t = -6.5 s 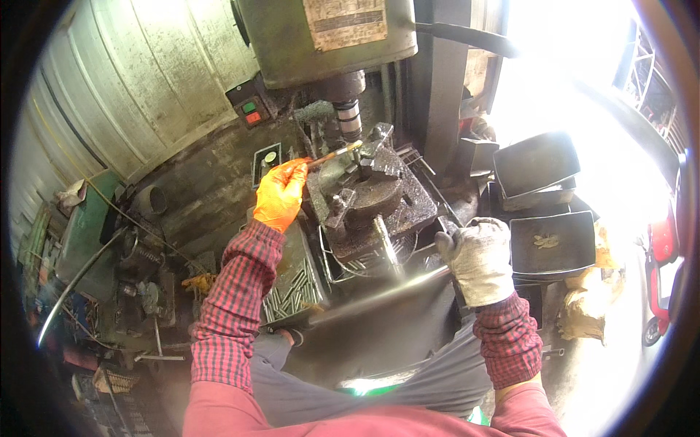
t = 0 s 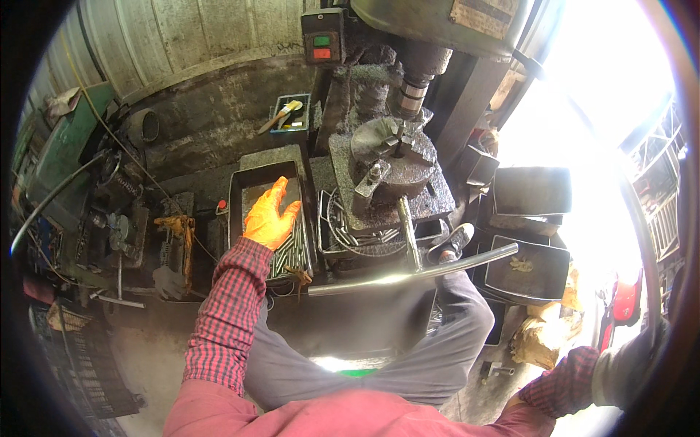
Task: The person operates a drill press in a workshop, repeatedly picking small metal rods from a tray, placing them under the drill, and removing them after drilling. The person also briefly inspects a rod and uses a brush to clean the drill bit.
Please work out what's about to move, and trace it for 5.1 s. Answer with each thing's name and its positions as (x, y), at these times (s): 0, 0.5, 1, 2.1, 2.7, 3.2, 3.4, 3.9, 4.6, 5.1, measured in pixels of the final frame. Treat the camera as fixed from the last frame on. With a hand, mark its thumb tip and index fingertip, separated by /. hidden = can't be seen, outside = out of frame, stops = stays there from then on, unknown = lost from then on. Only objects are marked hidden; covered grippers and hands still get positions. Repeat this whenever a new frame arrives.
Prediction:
steel T-handle chuck key: (418, 274) (418, 274) (418, 274) (424, 268) (400, 266) (407, 275) (409, 274) (409, 274) (409, 272) (430, 259)
small metal rod: hidden hidden hidden (358, 199) (406, 130) (404, 131) (387, 119) (388, 126) (404, 129) (402, 129)
left hand: (296, 206)/(282, 179) (296, 206)/(281, 179) (295, 205)/(280, 179) (379, 249)/(375, 216) (395, 135)/(387, 135) (390, 135)/(387, 135) (362, 111)/(361, 110) (370, 135)/(372, 124) (387, 134)/(383, 131) (389, 137)/(387, 135)

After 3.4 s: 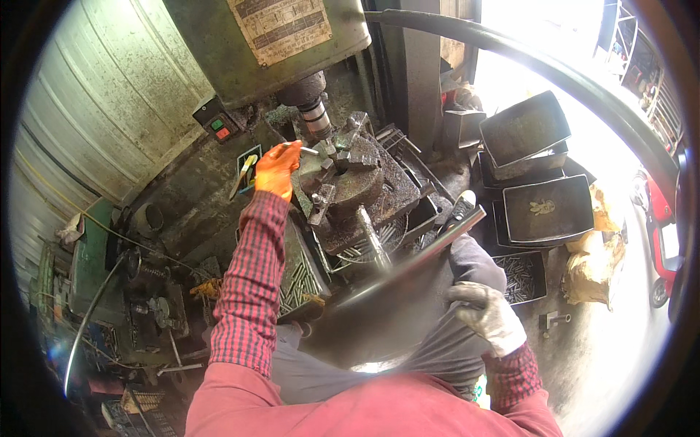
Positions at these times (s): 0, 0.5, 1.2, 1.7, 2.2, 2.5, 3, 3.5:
small wooden-handled brush: (243, 175) (243, 175) (243, 175) (243, 175) (243, 175) (243, 175) (244, 174) (312, 155)
steel T-handle chuck key: (390, 274) (390, 274) (389, 272) (381, 264) (382, 265) (389, 274) stops
small metal rod: (308, 150) (315, 153) (333, 147) (333, 148) (334, 148) (337, 158) stops
left hand: (299, 145)/(299, 144) (317, 161)/(317, 150) (333, 153)/(330, 150) (337, 153)/(336, 152) (338, 155)/(334, 151) (317, 158)/(307, 144) (234, 190)/(226, 187) (284, 179)/(283, 164)
right hand: (460, 316)/(453, 295) (460, 319)/(456, 301) (418, 298)/(425, 264) (379, 324)/(380, 264) (350, 342)/(326, 285) (417, 239)/(437, 220) (428, 228)/(451, 221) (429, 223)/(447, 223)

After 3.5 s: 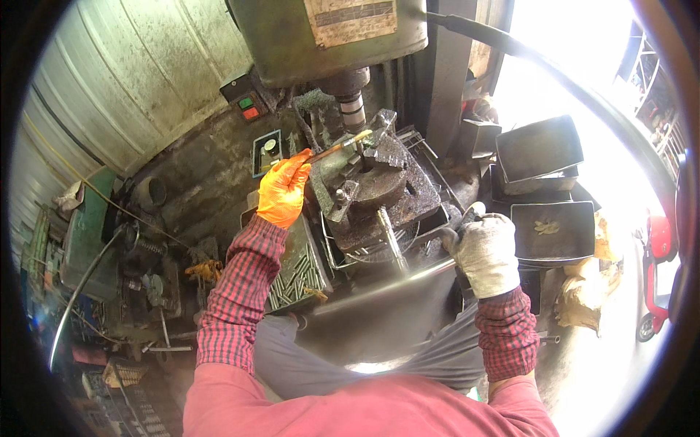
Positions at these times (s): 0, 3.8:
small wooden-handled brush: (337, 147) (258, 163)
long curved drill press feed lever: (580, 87) (564, 119)

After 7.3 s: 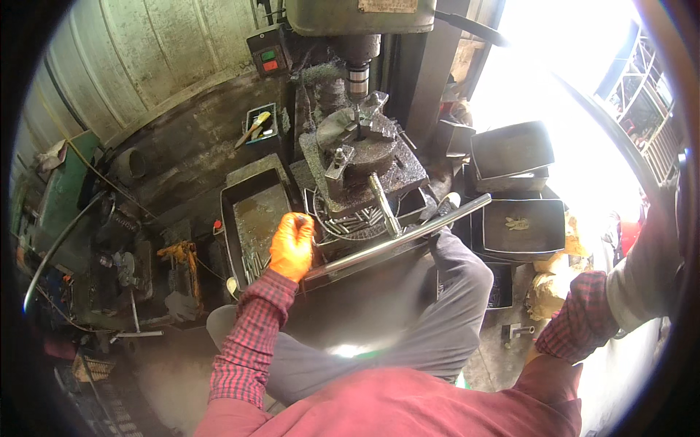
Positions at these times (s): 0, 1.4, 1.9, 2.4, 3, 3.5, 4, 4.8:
steel T-handle chuck key: (398, 239) (401, 236) (403, 240) (395, 242) (392, 248) (394, 244) (405, 225) (400, 251)
small metal rod: hidden (266, 297) (269, 177) (340, 118) (347, 121) (349, 121) (347, 121) (356, 135)
left hand: (309, 224)/(306, 223) (265, 295)/(267, 290) (268, 176)/(267, 164) (345, 116)/(345, 114) (354, 126)/(349, 126) (355, 126)/(351, 124) (353, 126)/(349, 122) (237, 138)/(235, 134)

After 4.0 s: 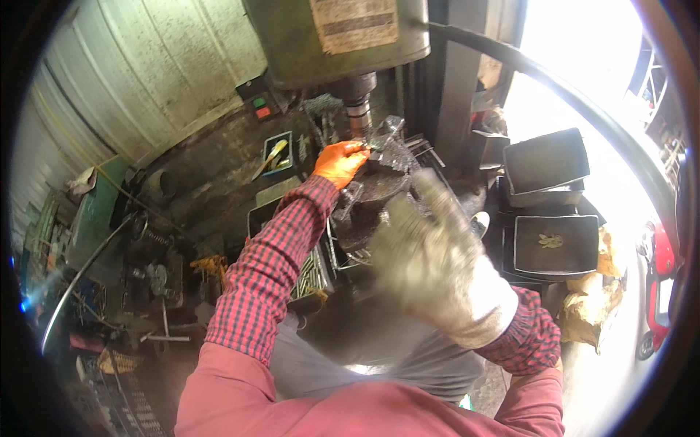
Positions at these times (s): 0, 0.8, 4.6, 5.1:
steel T-handle chuck key: (396, 279) (413, 285) stops
small metal rod: (364, 147) (376, 163) stops
left hand: (367, 155)/(364, 150) (257, 166)/(256, 161) (296, 233)/(288, 220) (294, 234)/(284, 221)
right hand: (414, 269)/(407, 249) (470, 236)/(483, 244) unknown

